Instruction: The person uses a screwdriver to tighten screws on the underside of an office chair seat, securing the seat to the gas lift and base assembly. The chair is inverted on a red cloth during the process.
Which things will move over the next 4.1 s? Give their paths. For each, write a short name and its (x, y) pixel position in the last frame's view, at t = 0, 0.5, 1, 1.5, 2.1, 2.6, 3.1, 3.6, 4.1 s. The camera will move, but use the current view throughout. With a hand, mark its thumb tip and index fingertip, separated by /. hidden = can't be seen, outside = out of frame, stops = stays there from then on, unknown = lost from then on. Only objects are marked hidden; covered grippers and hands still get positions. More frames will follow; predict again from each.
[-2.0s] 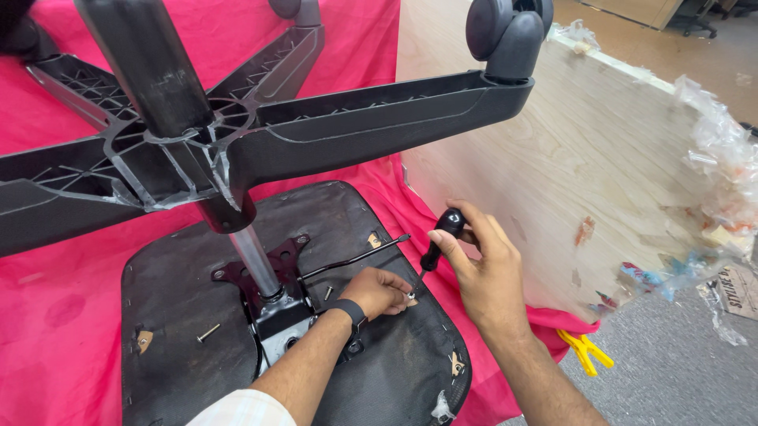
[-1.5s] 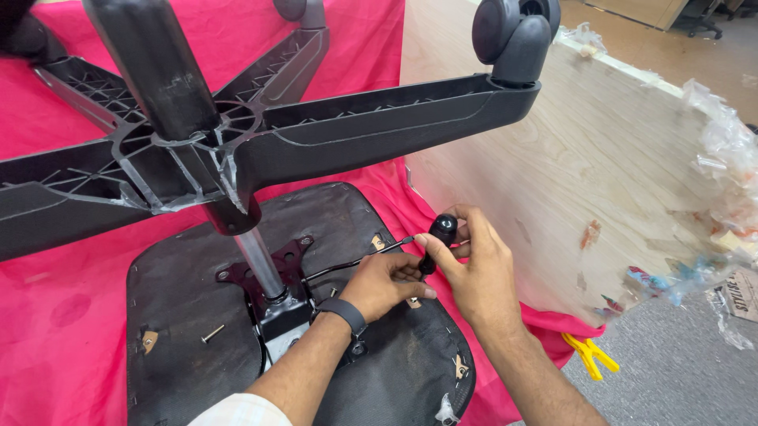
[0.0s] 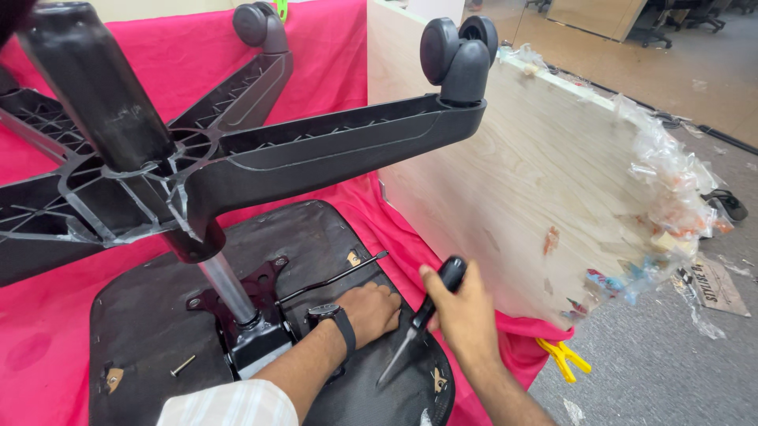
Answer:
black-handled screwdriver: (423, 317) (404, 355) (398, 367) (401, 371) (398, 376) (374, 368) (354, 364) (331, 363) (335, 360)
left hand: (398, 316)/(391, 308) (401, 321)/(396, 313) (398, 320)/(387, 313) (400, 315)/(390, 311) (396, 286)/(386, 286) (334, 324)/(331, 317) (287, 336)/(292, 323) (225, 364)/(228, 345) outside/(221, 380)
right hand: (423, 270)/(446, 282) (402, 319)/(429, 309) (398, 329)/(421, 303) (400, 330)/(420, 306) (397, 334)/(419, 310) (372, 319)/(398, 296) (349, 321)/(376, 288) (323, 327)/(340, 291) (329, 319)/(345, 290)

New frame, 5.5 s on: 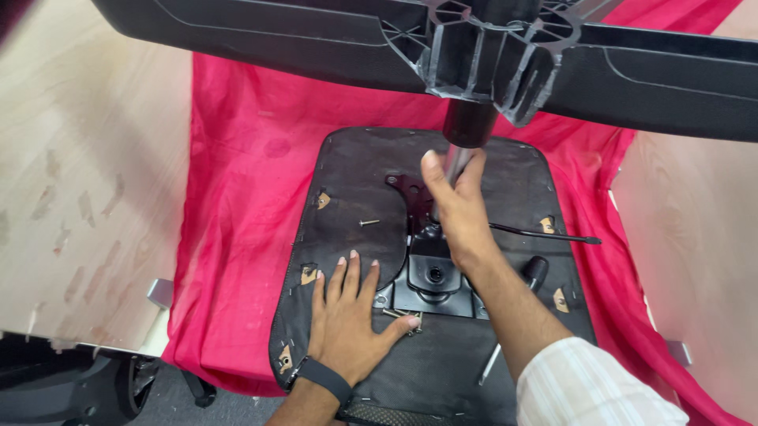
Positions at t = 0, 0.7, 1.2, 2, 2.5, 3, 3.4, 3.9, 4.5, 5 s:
black wheeled chair base with gas lift and mounting plate: (488, 65) (507, 63) (516, 42) (502, 58) (502, 58) (502, 58) (502, 58) (508, 65) (506, 60) (497, 19)
left hand: (413, 322)/(367, 264) (405, 318)/(358, 258) (378, 246)/(337, 203) (409, 314)/(389, 266) (400, 328)/(380, 282) (424, 360)/(418, 306) (458, 361)/(473, 326) (485, 170)/(456, 121) (521, 133)/(510, 130) (516, 102)/(503, 96)
right hand: (431, 162)/(452, 147) (445, 137)/(464, 143) (446, 105)/(462, 114) (462, 270)/(491, 240) (477, 296)/(494, 281) (489, 289)/(486, 269) (485, 279)/(486, 273) (444, 297)/(456, 273) (403, 259)/(473, 211) (432, 258)/(466, 186)

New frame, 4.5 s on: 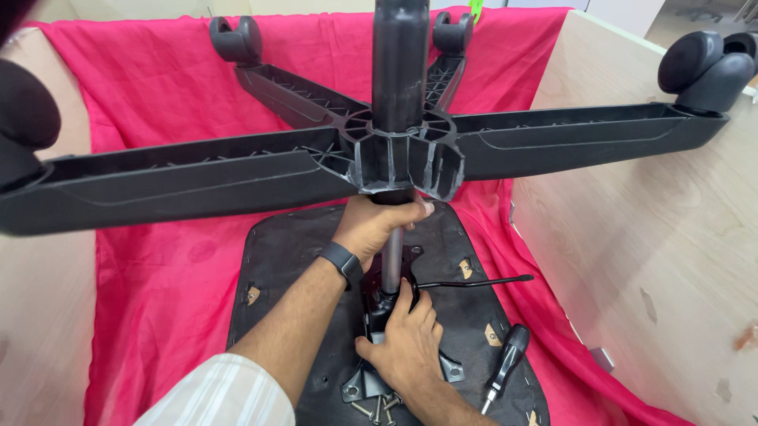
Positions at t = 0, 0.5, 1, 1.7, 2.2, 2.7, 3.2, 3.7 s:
black wheeled chair base with gas lift and mounting plate: (398, 163) (381, 140) (365, 134) (353, 147) (354, 151) (350, 153) (360, 156) (360, 156)
left hand: (429, 210)/(420, 208) (417, 188)/(405, 185) (385, 173)/(377, 171) (375, 179)/(351, 175) (380, 221)/(346, 199) (383, 260)/(339, 226) (393, 289)/(375, 259) (418, 351)/(409, 298)
right hand: (359, 344)/(411, 278) (386, 337)/(399, 258) (407, 299)/(396, 233) (401, 297)/(388, 235) (402, 298)/(394, 242) (414, 299)/(404, 245) (445, 295)/(449, 252) (494, 268)/(482, 244)

